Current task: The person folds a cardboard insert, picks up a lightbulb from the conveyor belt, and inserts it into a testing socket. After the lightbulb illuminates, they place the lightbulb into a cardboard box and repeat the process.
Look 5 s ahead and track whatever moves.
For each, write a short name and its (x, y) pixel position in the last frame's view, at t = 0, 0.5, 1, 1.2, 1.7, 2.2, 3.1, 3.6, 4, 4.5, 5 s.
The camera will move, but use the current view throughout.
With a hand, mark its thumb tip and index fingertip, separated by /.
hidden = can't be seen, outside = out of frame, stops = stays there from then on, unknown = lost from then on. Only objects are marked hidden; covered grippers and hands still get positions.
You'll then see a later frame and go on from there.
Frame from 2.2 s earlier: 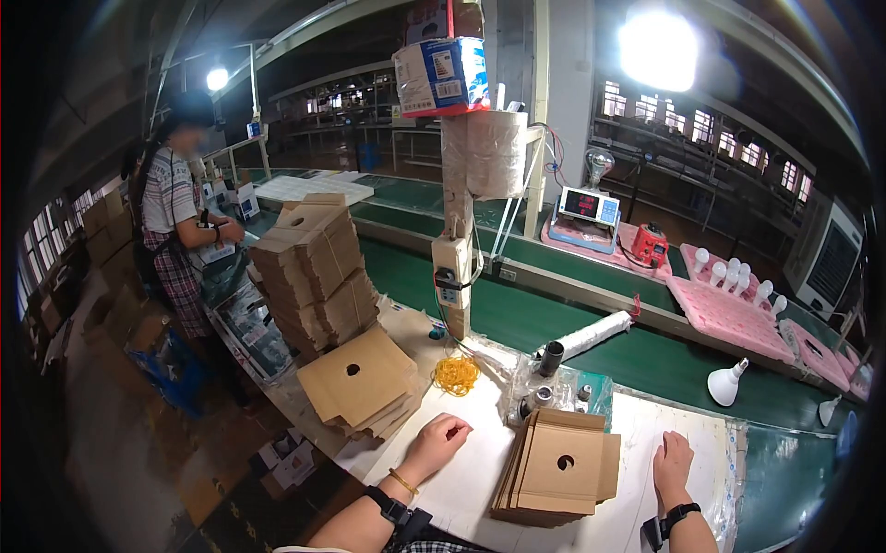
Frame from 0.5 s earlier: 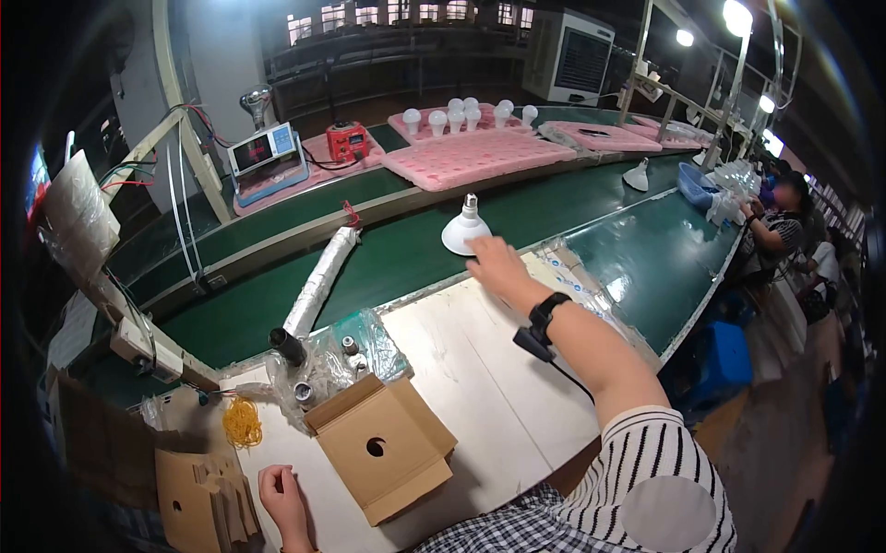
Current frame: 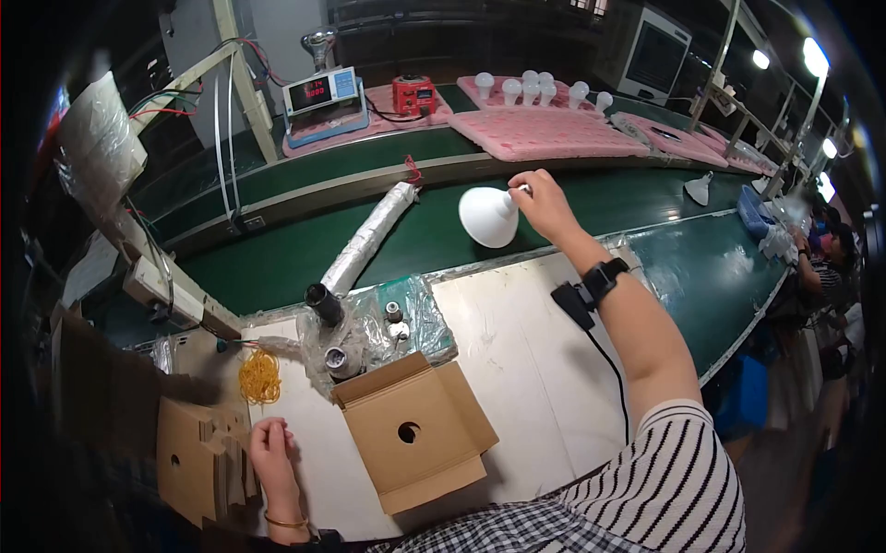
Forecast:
white reflector lightbulb: (490, 216) (334, 358) (388, 315) (392, 299) (381, 288) (387, 293) (431, 258) (423, 250) (284, 266) (268, 268) (268, 268)
cardboard insert with hole: (411, 431) (411, 431) (411, 431) (411, 431) (411, 431) (408, 430) (242, 345) (348, 270) (260, 236) (239, 242) (239, 242)
left hand: (277, 426)/(283, 427) (383, 409)/(362, 350) (409, 433)/(374, 395) (459, 500)/(434, 463) (443, 497)/(422, 477) (435, 489)/(424, 480) (225, 399)/(230, 404) (333, 259)/(335, 247) (258, 236)/(257, 231) (250, 299)/(244, 284) (299, 500)/(301, 514)
right hand: (512, 194)/(515, 186) (453, 424)/(367, 253) (402, 339)/(373, 234) (394, 335)/(368, 261) (383, 335)/(352, 274) (380, 337)/(351, 274) (421, 265)/(419, 196) (462, 222)/(440, 191) (490, 296)/(490, 275) (484, 312)/(477, 298) (485, 311)/(475, 300)

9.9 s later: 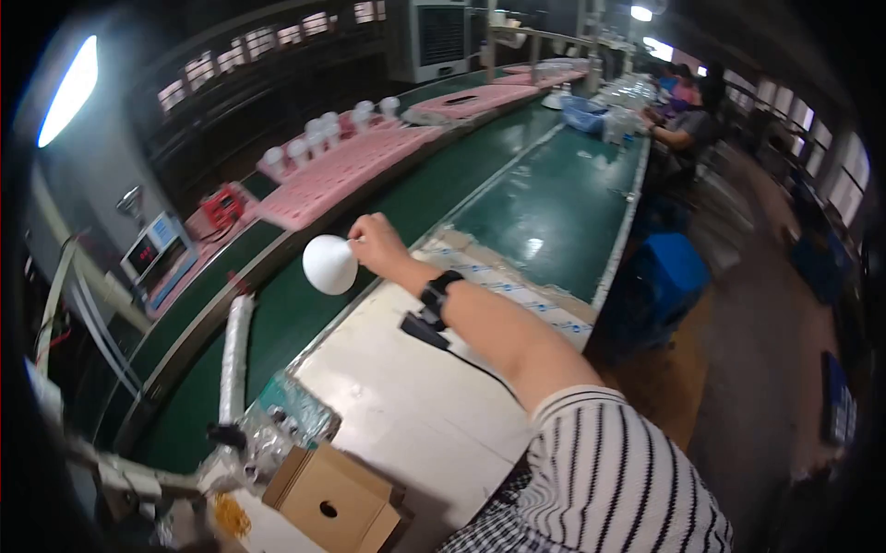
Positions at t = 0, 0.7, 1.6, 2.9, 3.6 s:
white reflector lightbulb: hidden (243, 463) (240, 406) (250, 375) (200, 406)
cardboard insert with hole: (331, 506) (331, 506) (331, 506) (229, 392) (179, 383)

